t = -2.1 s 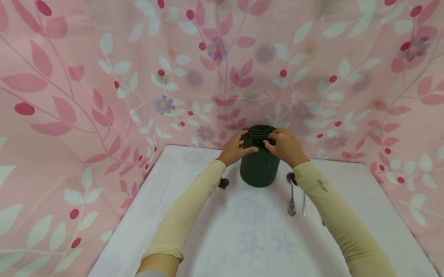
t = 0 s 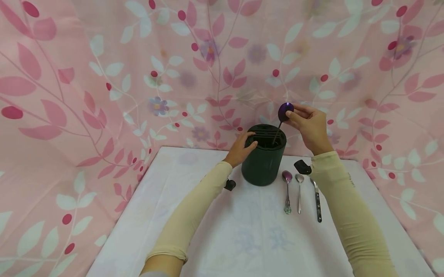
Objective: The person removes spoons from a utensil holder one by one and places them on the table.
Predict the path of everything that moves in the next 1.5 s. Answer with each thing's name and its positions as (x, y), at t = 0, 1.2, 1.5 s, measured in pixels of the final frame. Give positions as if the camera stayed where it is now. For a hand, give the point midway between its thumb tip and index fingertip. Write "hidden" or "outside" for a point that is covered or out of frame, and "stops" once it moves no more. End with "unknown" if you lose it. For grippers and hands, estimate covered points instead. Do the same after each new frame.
long dark purple spoon: (280, 125) (292, 151) (294, 163)
right hand: (287, 108) (303, 123) (305, 132)

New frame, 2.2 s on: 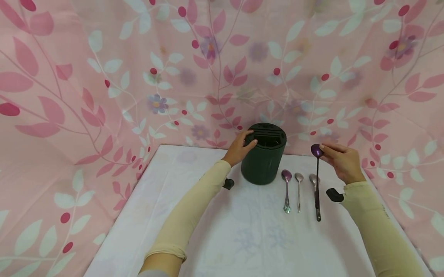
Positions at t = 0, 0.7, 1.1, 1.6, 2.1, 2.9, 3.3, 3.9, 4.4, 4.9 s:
long dark purple spoon: (318, 177) (331, 191) (332, 196) (330, 198) (329, 199) (328, 198) (331, 220) stops
right hand: (321, 146) (334, 164) (336, 173) (333, 179) (332, 181) (333, 181) (334, 169) (313, 145) (281, 139) (277, 141)

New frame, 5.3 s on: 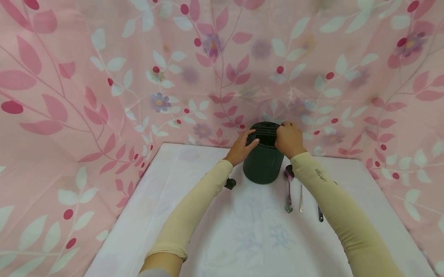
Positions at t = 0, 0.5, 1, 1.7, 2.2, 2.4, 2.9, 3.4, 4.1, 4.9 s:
long gold spoon: hidden (279, 127) (286, 128) (276, 125) (280, 123) (280, 124) (282, 126) (289, 120) (305, 118) (327, 149)
right hand: (280, 137) (281, 121) (278, 122) (277, 121) (282, 120) (283, 120) (287, 115) (301, 104) (326, 95) (341, 123)

